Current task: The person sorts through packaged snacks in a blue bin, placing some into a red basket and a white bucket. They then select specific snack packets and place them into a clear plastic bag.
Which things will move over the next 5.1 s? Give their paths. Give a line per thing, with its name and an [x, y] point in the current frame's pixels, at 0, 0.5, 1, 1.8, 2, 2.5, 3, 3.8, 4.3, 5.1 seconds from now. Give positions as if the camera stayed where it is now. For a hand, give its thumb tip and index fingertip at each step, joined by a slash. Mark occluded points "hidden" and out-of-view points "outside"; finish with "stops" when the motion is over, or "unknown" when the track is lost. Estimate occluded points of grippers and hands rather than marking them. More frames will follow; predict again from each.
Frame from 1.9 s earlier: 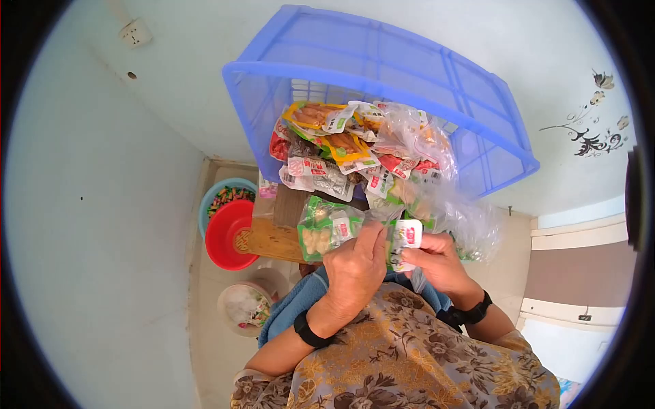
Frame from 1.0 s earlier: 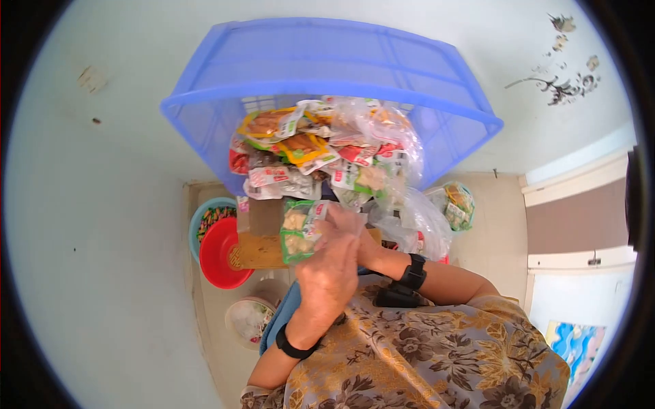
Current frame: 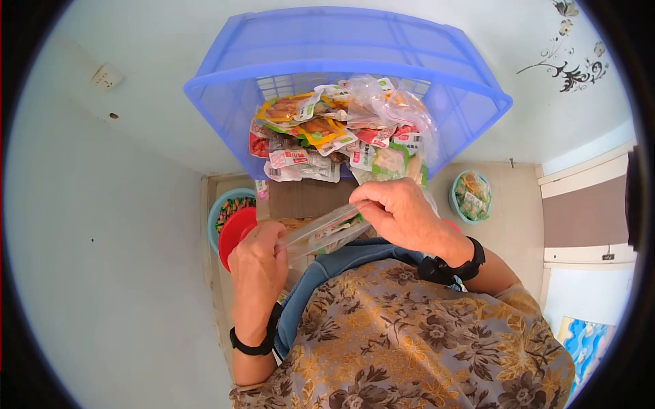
clear zip bag of green snack packets: [325, 233] [299, 225] [313, 187] [321, 165] [321, 163] [329, 178] [331, 182] [335, 185] [335, 186] [350, 189]
left hand: [280, 240]/[284, 233] [236, 235]/[241, 226] [255, 190]/[256, 181] [354, 178]/[354, 169] [350, 174]/[351, 165] [282, 193]/[275, 185] [282, 205]/[273, 196] [278, 201]/[269, 195] [288, 204]/[281, 185] [337, 177]/[336, 175]
right hand: [363, 205]/[357, 203] [365, 185]/[355, 187] [369, 154]/[359, 154] [370, 166]/[360, 147] [362, 173]/[355, 163] [370, 154]/[367, 155] [372, 156]/[370, 155] [378, 150]/[377, 150] [376, 149]/[376, 154] [357, 170]/[346, 170]

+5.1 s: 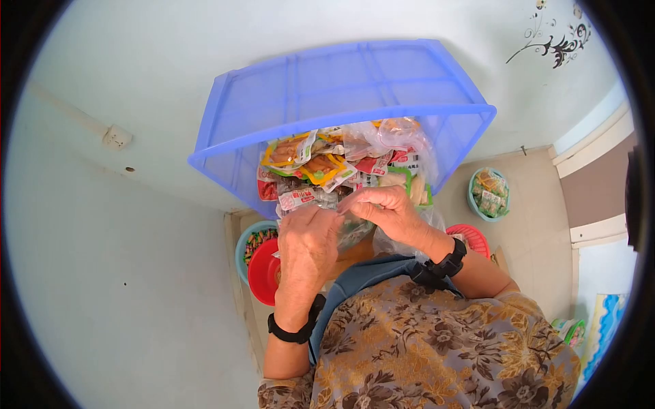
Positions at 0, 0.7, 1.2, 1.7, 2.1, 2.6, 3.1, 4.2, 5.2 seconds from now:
clear zip bag of green snack packets: [348, 227] [331, 227] [345, 233] [324, 291] [344, 301] [360, 301] [368, 322] [479, 298] [456, 277]
crumpled clear plastic bag: [401, 237] [401, 237] [401, 237] [401, 237] [401, 237] [401, 237] [441, 242] [419, 255] [421, 248]
left hand: [334, 220]/[332, 218] [295, 233]/[278, 222] [330, 233]/[331, 232] [289, 255]/[293, 260] [339, 288]/[350, 292] [352, 289]/[355, 280] [415, 256]/[441, 248] [401, 244]/[404, 236] [408, 240]/[410, 234]
right hand: [353, 208]/[344, 208] [353, 200]/[346, 211] [351, 253]/[332, 216] [358, 315]/[343, 301] [366, 305]/[358, 265] [390, 315]/[374, 294] [397, 328]/[382, 315] [479, 300]/[480, 300] [453, 283]/[462, 276]

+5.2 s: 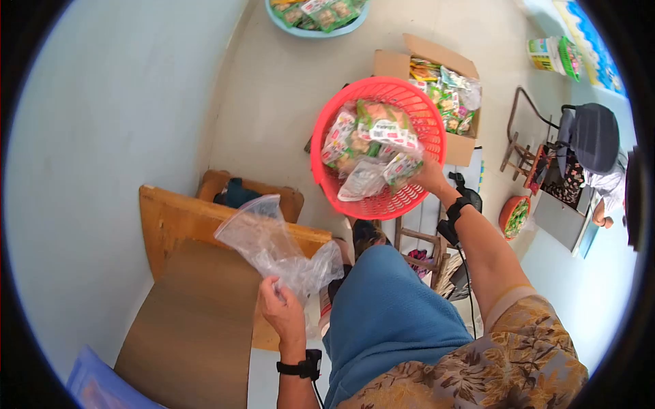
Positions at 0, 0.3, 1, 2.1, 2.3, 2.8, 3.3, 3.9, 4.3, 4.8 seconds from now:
crumpled clear plastic bag: [309, 270] [294, 254] [324, 301] hidden hidden hidden outside outside outside outside
clear zip bag with red seal: [256, 231] [247, 223] [283, 250] hidden hidden hidden hidden hidden outside outside
left hand: [281, 289]/[274, 278] [276, 275]/[259, 258] [294, 290]/[296, 280] unknown
right hand: [406, 182]/[410, 155] [410, 169]/[420, 148] [400, 223]/[404, 203] unknown

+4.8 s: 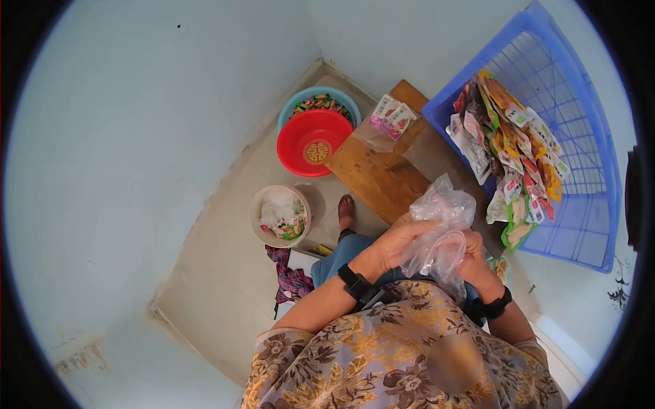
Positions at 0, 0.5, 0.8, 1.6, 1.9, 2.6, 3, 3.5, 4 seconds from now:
crumpled clear plastic bag: [438, 213] [303, 192] [274, 195] [282, 190] [288, 193] [286, 200] [283, 205] stops
clear zip bag with red seal: [446, 261] [437, 242] [418, 240] [412, 224] [414, 231] [416, 238] [419, 240] [431, 239] [479, 226]
left hand: [434, 220]/[444, 211] [308, 215]/[309, 205] [263, 218]/[259, 211] [278, 220]/[269, 214] [289, 222]/[267, 214] [301, 222]/[296, 220] [297, 216]/[301, 222] [366, 191]/[370, 196] [456, 203]/[451, 213]
right hand: [436, 257]/[432, 252] [433, 235]/[430, 228] [415, 232]/[412, 226] [410, 221]/[406, 217] [412, 227]/[408, 221] [413, 235]/[410, 229] [417, 237]/[413, 230] [431, 230]/[424, 219] [499, 232]/[480, 197]

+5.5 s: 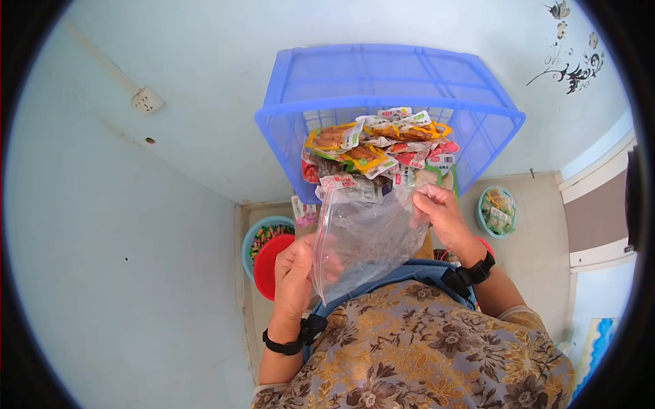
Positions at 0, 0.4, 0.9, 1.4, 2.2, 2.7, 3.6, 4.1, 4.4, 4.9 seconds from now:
clear zip bag with red seal: [366, 240] [363, 246] [342, 254] [335, 243] [347, 252] [337, 246] [328, 246] [343, 251] [332, 244] [353, 224]
yellow sausage snack packet: [335, 137] [335, 137] [335, 137] [335, 137] [335, 137] [335, 137] [335, 137] [333, 136] [352, 131] [416, 172]
left hand: [308, 242]/[330, 240] [303, 246]/[318, 257] [333, 271]/[326, 270] [331, 262]/[324, 265] [342, 274]/[346, 264] [322, 285]/[326, 267] [326, 272]/[323, 266] [338, 263]/[336, 254] [324, 257]/[321, 251] [346, 233]/[345, 228]
right hand: [416, 194]/[411, 200] [407, 202]/[403, 205] [350, 256]/[358, 251] [347, 251]/[352, 257] [369, 235]/[370, 224] [369, 224]/[362, 218] [356, 155]/[355, 162] [342, 129]/[347, 144] [367, 130]/[364, 141] [439, 178]/[428, 183]

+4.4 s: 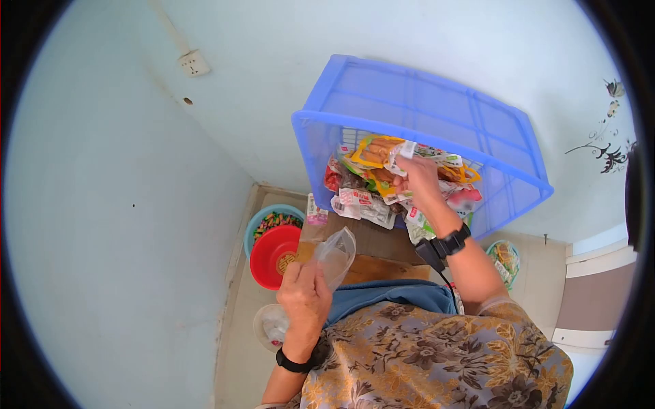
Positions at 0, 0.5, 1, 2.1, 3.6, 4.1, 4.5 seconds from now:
clear zip bag with red seal: [332, 258] [357, 244] [361, 241] [369, 252] [468, 160] [477, 183] [474, 175]
yellow sausage snack packet: [384, 153] [432, 214] [407, 256] [357, 244] [484, 116] [494, 136] [490, 130]
left hand: [319, 267]/[319, 261] [348, 251]/[348, 246] [380, 252]/[383, 244] [396, 286]/[409, 270] [426, 207]/[444, 201] [425, 179]/[442, 171] [417, 184]/[443, 173]
right hand: [398, 157]/[393, 166] [452, 227]/[440, 227] [425, 269]/[417, 275] [369, 267]/[363, 260] [435, 222]/[440, 187] [427, 221]/[427, 219] [395, 189]/[391, 198]

